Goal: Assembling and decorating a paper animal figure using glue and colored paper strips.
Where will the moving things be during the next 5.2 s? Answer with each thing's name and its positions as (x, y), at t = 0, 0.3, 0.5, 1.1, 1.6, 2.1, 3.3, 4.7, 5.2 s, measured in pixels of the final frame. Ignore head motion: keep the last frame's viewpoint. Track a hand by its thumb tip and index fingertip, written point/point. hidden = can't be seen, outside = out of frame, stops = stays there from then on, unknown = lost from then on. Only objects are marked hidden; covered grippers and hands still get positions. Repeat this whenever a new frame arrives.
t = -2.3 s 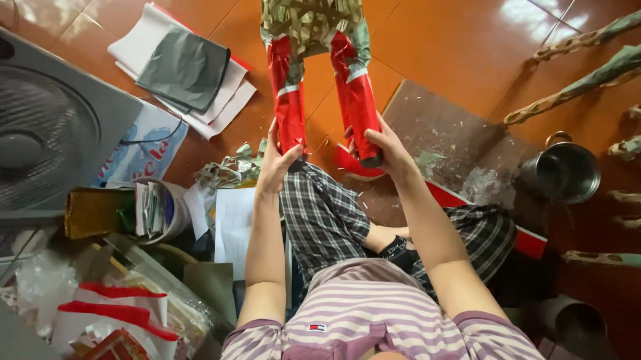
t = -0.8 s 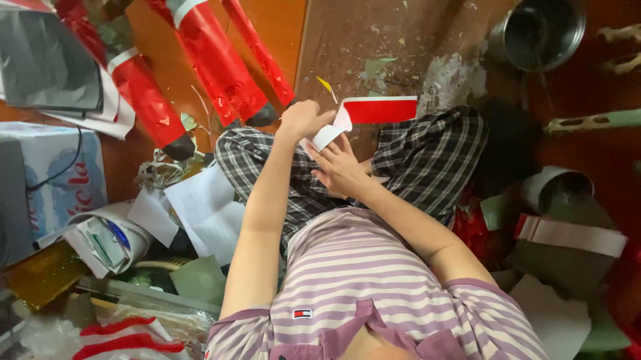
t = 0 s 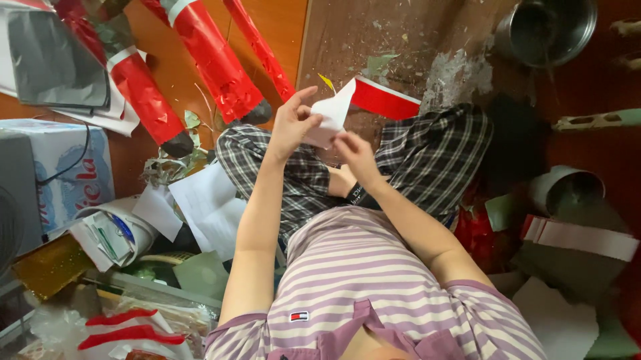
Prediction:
red and white paper strip: hidden hidden hidden (317, 117) (369, 151) (346, 136) (346, 96) (375, 54) (375, 33)
long red and white paper strips: (353, 100) (355, 110) (356, 109) (341, 151) (363, 202) (395, 202) (372, 192) (395, 176) (395, 176)
left hand: (320, 118)/(316, 89) (323, 123)/(318, 93) (326, 123)/(324, 118) (300, 108)/(301, 108) (357, 153)/(366, 152) (323, 167)/(329, 151) (332, 104)/(339, 81) (364, 23)/(371, 21) outside
right hand: (336, 143)/(332, 140) (343, 126)/(341, 125) (341, 126)/(341, 119) (352, 177)/(344, 169) (367, 195)/(357, 191) (429, 230)/(411, 209) (329, 151)/(324, 135) outside unknown

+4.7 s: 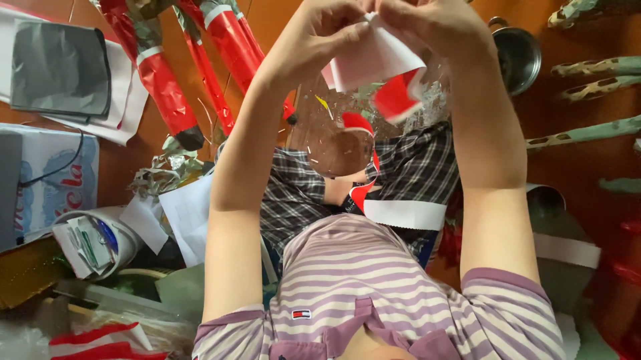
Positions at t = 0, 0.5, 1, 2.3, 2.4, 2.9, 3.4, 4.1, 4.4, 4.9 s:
red and white paper strip: (373, 58) (373, 40) (365, 48) (336, 160) (338, 161) (339, 141) (343, 87) (342, 93) (341, 94) (335, 96)
red and white paper strip: hidden hidden hidden (356, 138) (361, 140) (365, 140) (357, 115) (357, 121) (349, 108) hidden
wooden glue brush: (517, 87) (517, 87) (517, 87) (517, 87) (517, 87) (517, 87) (517, 87) (515, 69) (403, 85) (339, 52)
left hand: (366, 28)/(370, 29) (376, 3)/(382, 3) (363, 20)/(370, 15) (334, 120)/(347, 133) (326, 116)/(349, 132) (343, 131)/(341, 105) (339, 137)/(338, 128) (334, 136)/(334, 129) (333, 137)/(330, 128) (333, 141)/(338, 138)

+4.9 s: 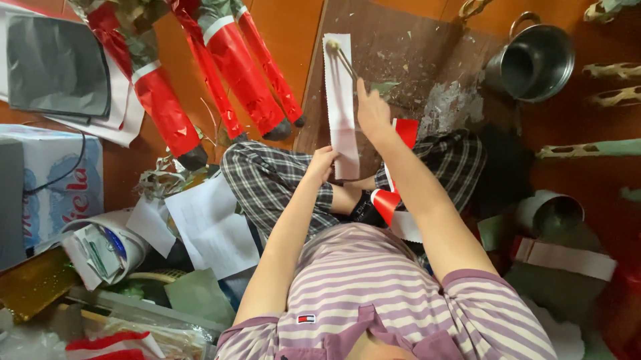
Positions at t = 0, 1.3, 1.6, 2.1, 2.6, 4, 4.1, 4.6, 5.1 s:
red and white paper strip: (342, 105) (344, 104) (345, 98) (343, 93) (355, 82) (172, 32) (172, 34) (171, 35) (162, 10)
wooden glue brush: (347, 65) (359, 146) (365, 146) (491, 95) (495, 82) stops
left hand: (340, 152)/(344, 149) (331, 95)/(346, 92) (330, 88)/(346, 83) (326, 85)/(341, 76) (348, 97)/(347, 74) (129, 101)/(123, 95) (112, 101)/(107, 98) (118, 60)/(118, 75) (152, 41)/(145, 43)
right hand: (366, 106)/(362, 83) (387, 188)/(380, 168) (401, 193)/(394, 170) (480, 138)/(480, 130) (390, 111)/(391, 97) outside outside outside outside

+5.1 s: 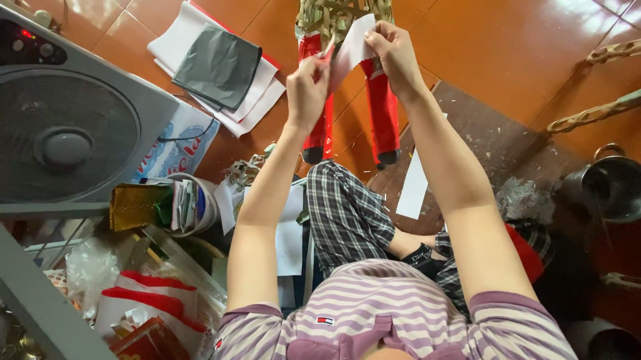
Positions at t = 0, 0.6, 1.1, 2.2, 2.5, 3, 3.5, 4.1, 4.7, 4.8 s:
woven animal figure with red paper legs: (346, 50) (346, 50) (346, 50) (355, 31) (355, 35) (362, 37) (365, 34) (363, 47) (364, 59) (360, 64)
red and white paper strip: (349, 52) (357, 57) (359, 57) (316, 30) (313, 42) (329, 48) (328, 43) (326, 60) stops
left hand: (328, 68)/(323, 68) (323, 70)/(323, 63) (331, 62)/(331, 59) (292, 26)/(299, 28) (296, 38)/(305, 40) (313, 37)/(308, 32) (306, 25)/(328, 17) (344, 70)/(323, 41) (326, 80)/(312, 66) (308, 100)/(321, 93)
right hand: (369, 33)/(366, 43) (379, 41)/(377, 55) (378, 41)/(378, 55) (332, 20)/(343, 3) (312, 45)/outside (317, 41)/outside (321, 25)/outside (315, 39)/(312, 21) (341, 14)/(340, 3) (410, 30)/(410, 12)

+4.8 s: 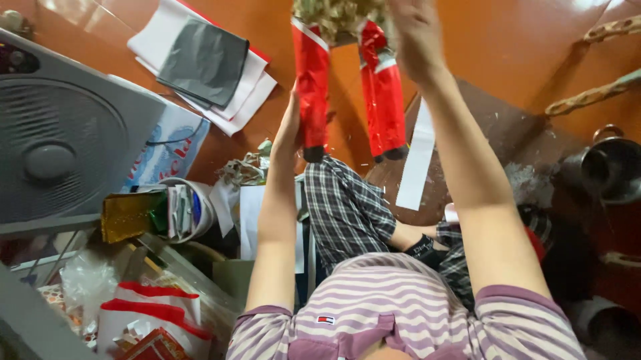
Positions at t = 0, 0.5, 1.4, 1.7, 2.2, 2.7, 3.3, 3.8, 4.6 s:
woven animal figure with red paper legs: (346, 50) (325, 86) stops
red and white paper strip: (311, 50) (291, 73) stops
red and white paper strip: (418, 155) (432, 152) (417, 152) (420, 154) (432, 156) (436, 166) (442, 160) (461, 148) (449, 144)
wooden glue brush: (590, 185) (590, 185) (606, 184) (596, 176) (457, 162) (458, 161) (496, 135) (493, 199) (572, 190)
left hand: (295, 94)/(308, 85) (407, 182)/(409, 180) (398, 184)/(400, 182) (401, 189)/(403, 183) (406, 192)/(410, 184) (408, 198)/(413, 192) (421, 187)/(429, 186) (445, 145)/(457, 147) (435, 135)/(452, 135)
right hand: (396, 9)/outside (416, 204)/(419, 188) (596, 199)/(613, 194) (609, 204)/(609, 199) (484, 203)/(480, 183) (460, 197)/(467, 179) (497, 187)/(502, 161) (489, 252)/(496, 227) (546, 227)/(554, 212)

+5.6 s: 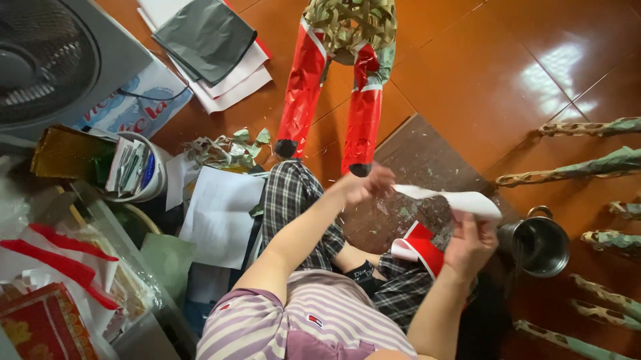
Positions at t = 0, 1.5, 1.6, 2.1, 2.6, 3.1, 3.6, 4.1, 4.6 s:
woven animal figure with red paper legs: (340, 60) (340, 60) (340, 60) (340, 60) (340, 60) (340, 60) (340, 60) (340, 60) (376, 84)
red and white paper strip: (309, 55) (309, 55) (309, 55) (309, 55) (309, 55) (309, 55) (309, 55) (309, 55) (328, 69)
red and white paper strip: (456, 200) (400, 146) (401, 142) (391, 122) (368, 103) (368, 104) (360, 112) (360, 103) (382, 104)
left hand: (380, 169)/(393, 173) (356, 145)/(371, 142) (352, 143)/(360, 133) (350, 112)/(359, 112) (357, 115)/(365, 112) (348, 101)/(365, 88) (338, 103)/(351, 95) (349, 99)/(361, 90) (376, 80)/(387, 48)
right hand: (467, 216)/(474, 207) (424, 155)/(420, 141) (432, 147)/(427, 134) (408, 104)/(405, 109) (383, 90)/(382, 98) (375, 119)/(368, 96) (366, 117)/(374, 114) (368, 107)/(371, 103) (369, 122)/(375, 99)

